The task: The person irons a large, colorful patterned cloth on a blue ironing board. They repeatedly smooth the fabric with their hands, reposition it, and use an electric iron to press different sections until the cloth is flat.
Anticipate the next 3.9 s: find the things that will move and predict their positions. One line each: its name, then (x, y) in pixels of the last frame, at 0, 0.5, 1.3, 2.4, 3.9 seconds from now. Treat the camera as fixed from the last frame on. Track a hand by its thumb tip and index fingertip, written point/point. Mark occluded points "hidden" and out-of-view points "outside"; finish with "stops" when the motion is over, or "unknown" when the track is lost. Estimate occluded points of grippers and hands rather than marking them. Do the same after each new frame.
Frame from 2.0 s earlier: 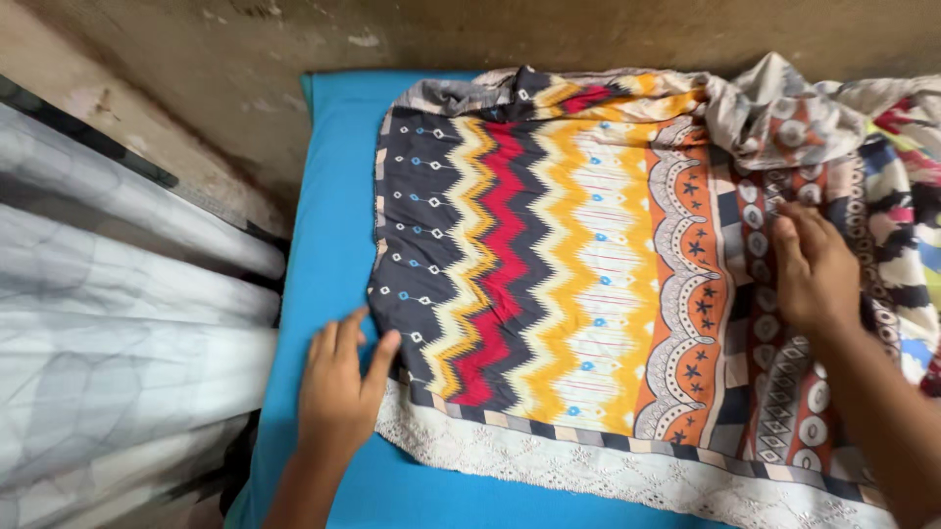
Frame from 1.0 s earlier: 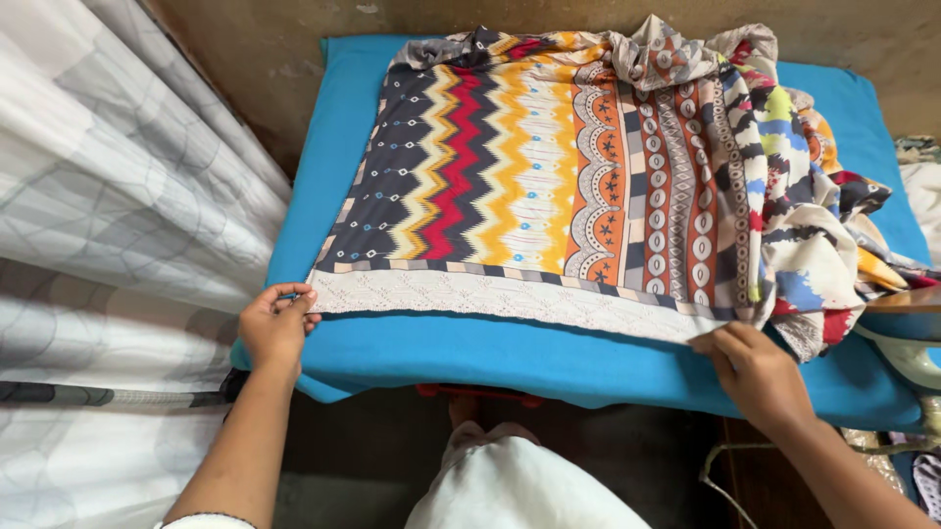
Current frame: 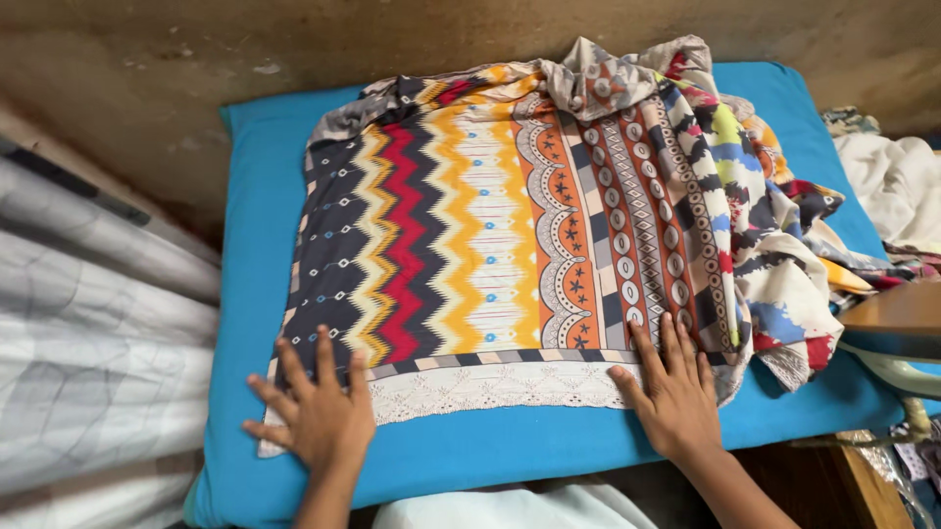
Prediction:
colorful patterned cloth with lace border: (573, 228) (603, 225) (603, 225) (603, 225) (561, 210)
pale green and teal electric iron: (900, 341) (900, 341) outside (577, 289) (509, 355)
left hand: (365, 355)/(328, 328) (679, 339)/(659, 307) (705, 359)/(695, 322) (499, 381)/(461, 353) (306, 354)/(271, 345)
right hand: (619, 368)/(642, 320) (870, 406)/(935, 411) outside (557, 259)/(583, 267) (492, 361)/(481, 328)

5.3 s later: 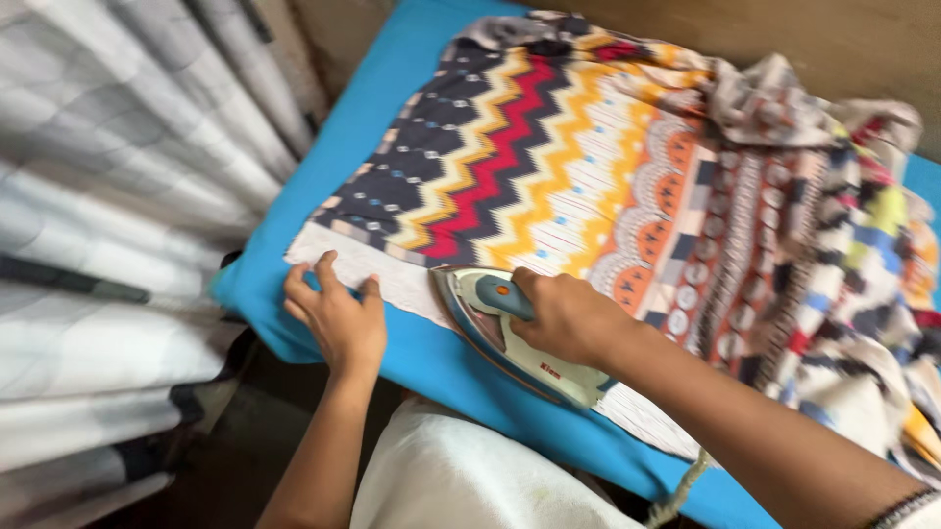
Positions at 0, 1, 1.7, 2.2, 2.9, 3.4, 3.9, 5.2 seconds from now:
colorful patterned cloth with lace border: (662, 228) (662, 228) (636, 223) (612, 220) (631, 219) (652, 243) (652, 243) (638, 226)
pale green and teal electric iron: (518, 332) (668, 279) (454, 237) (437, 168) (400, 257) (553, 272) (698, 298) (481, 205)
left hand: (376, 282)/(343, 256) (420, 189)/(391, 154) (403, 109)/(417, 69) (354, 232)/(336, 238) (308, 261)/(310, 267) (429, 245)/(443, 209) (483, 240)/(472, 194) (433, 103)/(446, 82)
right hand: (517, 326)/(520, 295) (666, 242)/(677, 251) (435, 234)/(461, 220) (406, 137)/(437, 137) (375, 232)/(407, 212) (554, 226)/(588, 241) (713, 253)/(724, 292) (468, 186)/(488, 173)

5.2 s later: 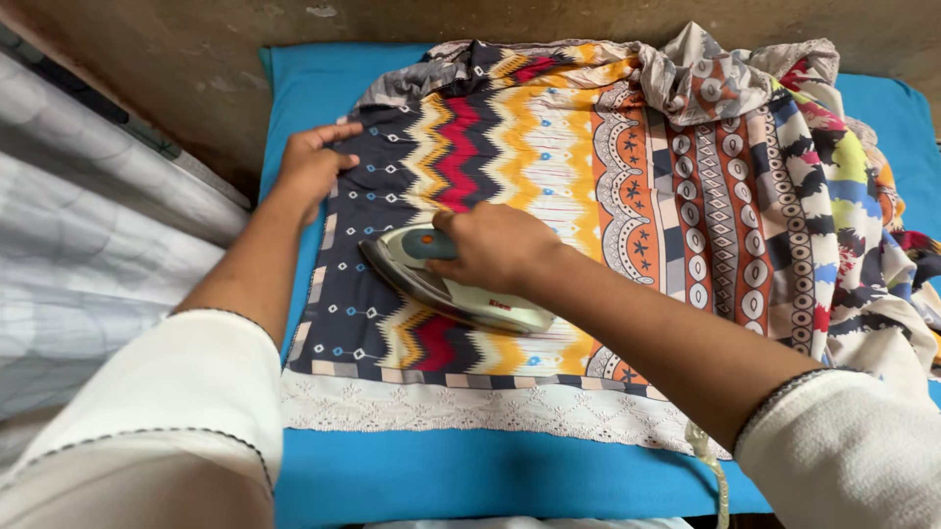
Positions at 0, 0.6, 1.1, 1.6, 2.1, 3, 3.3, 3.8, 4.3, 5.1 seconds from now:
colorful patterned cloth with lace border: (632, 235) (616, 221) (606, 225) (635, 248) (646, 250) (627, 253) (619, 242) (631, 244) (636, 232) (651, 263)
pale green and teal electric iron: (456, 279) (388, 160) (334, 301) (513, 253) (697, 259) (622, 260) (611, 299) (628, 296) (573, 473) outside
left hand: (353, 159)/(357, 130) (317, 198)/(307, 210) (275, 326)/(269, 352) (291, 336)/(284, 354) (400, 365)/(357, 343) (621, 483)/(628, 477) (534, 450)/(526, 388) (316, 344)/(287, 327) (287, 331)/(276, 320) (575, 388)/(560, 349)
right hand: (434, 267)/(449, 237) (367, 138)/(395, 122) (332, 289)/(359, 261) (499, 202)/(531, 209) (700, 207)/(731, 252) (603, 246)/(602, 210) (597, 290)/(601, 250) (602, 276)/(614, 232) (544, 478)/(540, 422) outside/(812, 503)

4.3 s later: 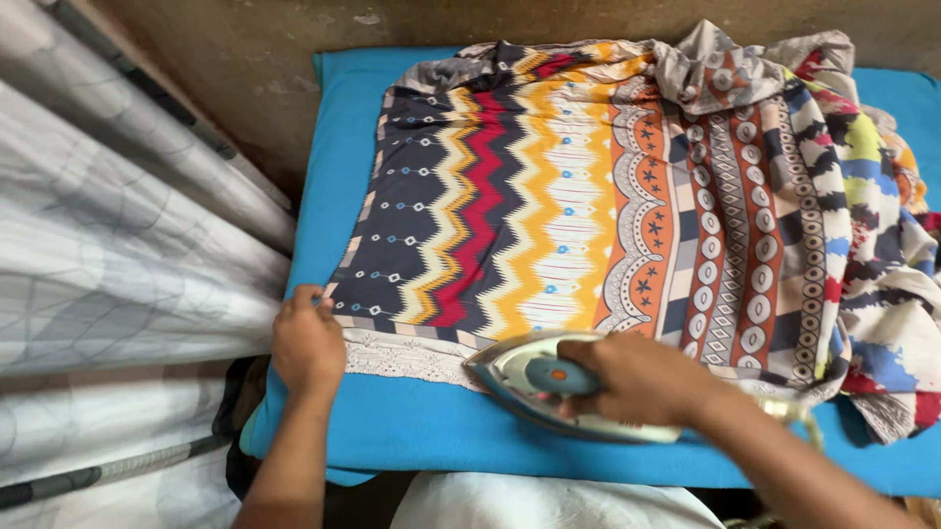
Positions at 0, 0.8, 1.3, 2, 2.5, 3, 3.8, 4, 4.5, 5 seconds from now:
colorful patterned cloth with lace border: (647, 213) (662, 243) (662, 243) (662, 243) (662, 243) (662, 243) (657, 181) (661, 168) (680, 156) (660, 267)
pale green and teal electric iron: (573, 385) (812, 498) outside outside outside outside hidden hidden hidden hidden
left hand: (328, 300)/(319, 291) (587, 350)/(573, 315) (782, 371)/(777, 317) (782, 368)/(777, 316) (712, 356)/(690, 301) (461, 315)/(430, 274) (442, 232)/(424, 200) (406, 211)/(422, 178) (401, 178)/(428, 152) (409, 415)/(395, 384)
right hand: (554, 416)/(553, 374) (829, 507)/(826, 466) outside outside outside (743, 385)/(795, 355) (647, 315)/(658, 291) (677, 227)/(686, 215) (663, 261)/(664, 242) (663, 434)/(660, 421)

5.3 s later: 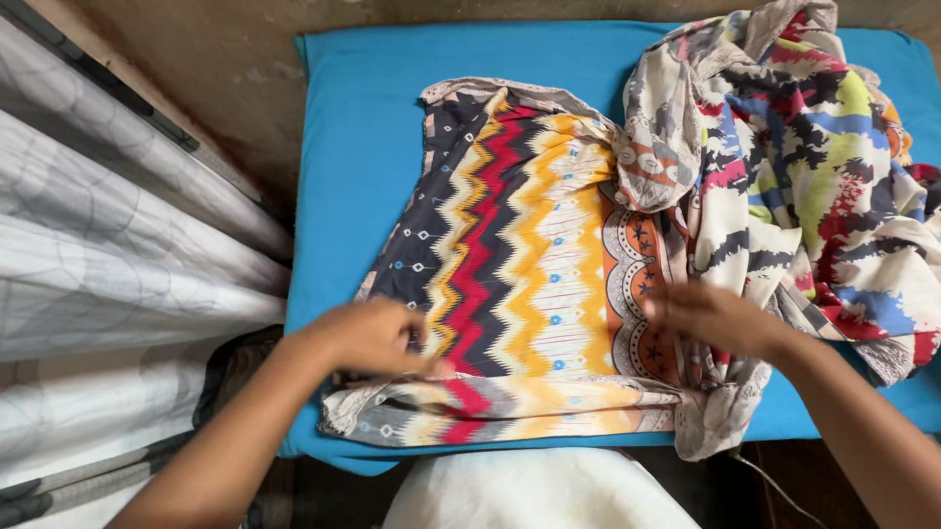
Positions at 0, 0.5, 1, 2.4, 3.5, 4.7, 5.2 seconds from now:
colorful patterned cloth with lace border: (647, 250) (639, 231) (615, 222) (627, 215) (596, 153) (611, 199) (611, 199)
left hand: (435, 376)/(411, 347) (378, 165)/(368, 152) (406, 121)/(393, 62) unknown
right hand: (645, 312)/(643, 296) (713, 148)/(709, 149) (664, 204)/(629, 134) (659, 28)/outside (507, 37)/(510, 3) (876, 330)/(935, 316) outside

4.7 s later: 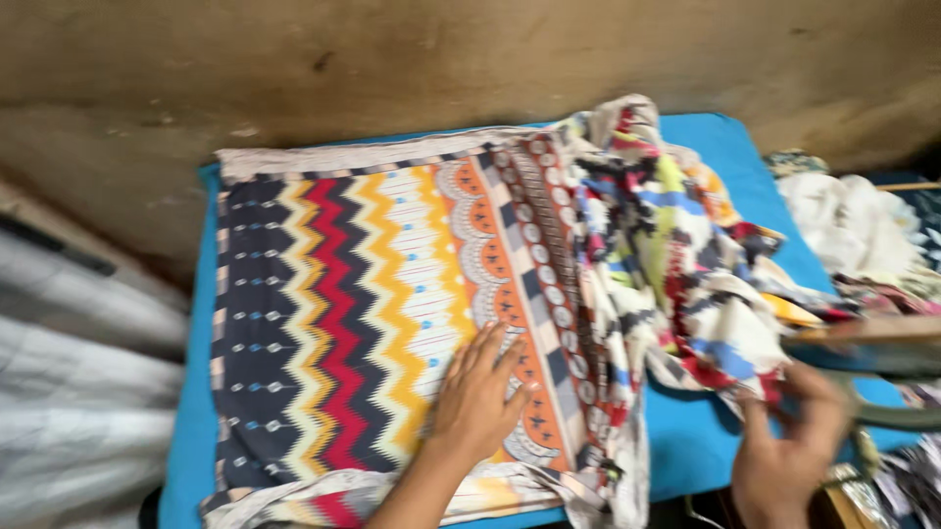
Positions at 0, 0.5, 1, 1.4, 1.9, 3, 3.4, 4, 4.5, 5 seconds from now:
colorful patterned cloth with lace border: (507, 316) (507, 316) (507, 316) (507, 316) (507, 316) (491, 229) (524, 277) stops
pale green and teal electric iron: (875, 375) (921, 360) (858, 310) (481, 359) (322, 246) (314, 196) (480, 173) (492, 281) (532, 239) (326, 350)
left hand: (531, 388)/(517, 341) (681, 378)/(653, 327) (532, 369)/(490, 335) (396, 456)/(324, 435) (305, 370)/(278, 356) (229, 280)/(207, 253) (304, 267)/(287, 242) (376, 242)/(367, 214) (333, 253)/(322, 225) (183, 334)/(217, 319)
right hand: (741, 401)/(779, 386) (907, 416)/outside (892, 325)/(893, 312) (457, 340)/(490, 318) (287, 227)/(326, 207) (289, 174)/(320, 156) (460, 134)/(499, 128) (500, 247)/(520, 265) (534, 205)/(539, 215) (307, 343)/(337, 341)

